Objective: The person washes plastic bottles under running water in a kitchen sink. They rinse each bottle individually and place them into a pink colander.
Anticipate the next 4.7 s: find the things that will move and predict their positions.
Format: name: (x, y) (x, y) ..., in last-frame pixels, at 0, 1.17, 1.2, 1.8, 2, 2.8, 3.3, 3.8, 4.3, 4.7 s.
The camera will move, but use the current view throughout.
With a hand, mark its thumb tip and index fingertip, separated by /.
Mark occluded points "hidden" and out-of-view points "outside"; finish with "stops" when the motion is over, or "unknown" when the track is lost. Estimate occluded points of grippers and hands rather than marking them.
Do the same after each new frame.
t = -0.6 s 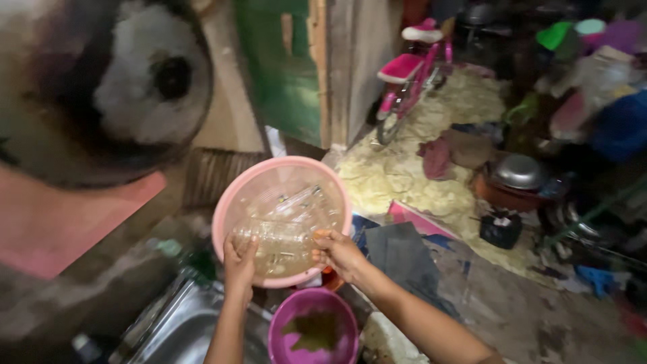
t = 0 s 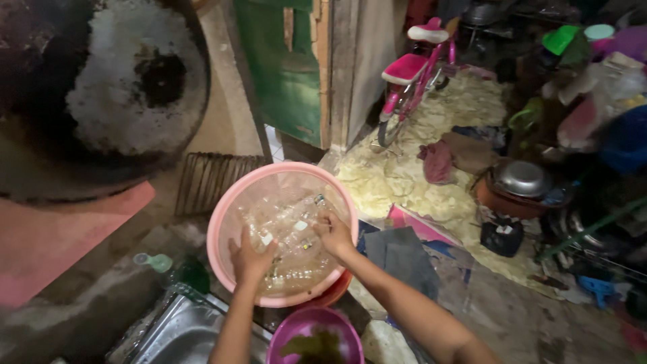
left hand: (276, 243)/(243, 224) (289, 280)/(264, 248) (291, 287)/(266, 253) (281, 274)/(249, 250) (279, 272)/(262, 258) outside/(204, 362) outside outside outside outside
right hand: (313, 225)/(319, 214) (301, 279)/(306, 235) (298, 286)/(305, 243) (289, 252)/(293, 218) (282, 273)/(294, 234) outside/(218, 356) outside outside outside outside

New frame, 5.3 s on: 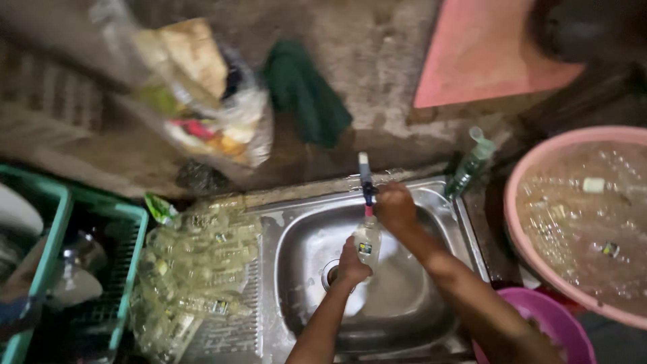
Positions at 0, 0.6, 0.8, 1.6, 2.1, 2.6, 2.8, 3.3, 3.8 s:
clear plastic bottle with dark label: (366, 248) (369, 242) (373, 239) (377, 234) (378, 243) (379, 243) (380, 244) (378, 242) (372, 248)
left hand: (371, 271)/(354, 237) (379, 268)/(363, 236) (382, 254)/(368, 239) (361, 217)/(370, 221) (385, 241)/(369, 225) (389, 241)/(368, 216) (384, 257)/(366, 233) (389, 269)/(372, 242) (381, 274)/(365, 245)
right hand: (377, 204)/(379, 202) (379, 207)/(377, 206) (383, 214)/(385, 216) (377, 252)/(398, 229) (377, 273)/(386, 246) (377, 265)/(387, 236) (377, 264)/(389, 234) (376, 248)/(381, 227) (384, 199)/(379, 189)

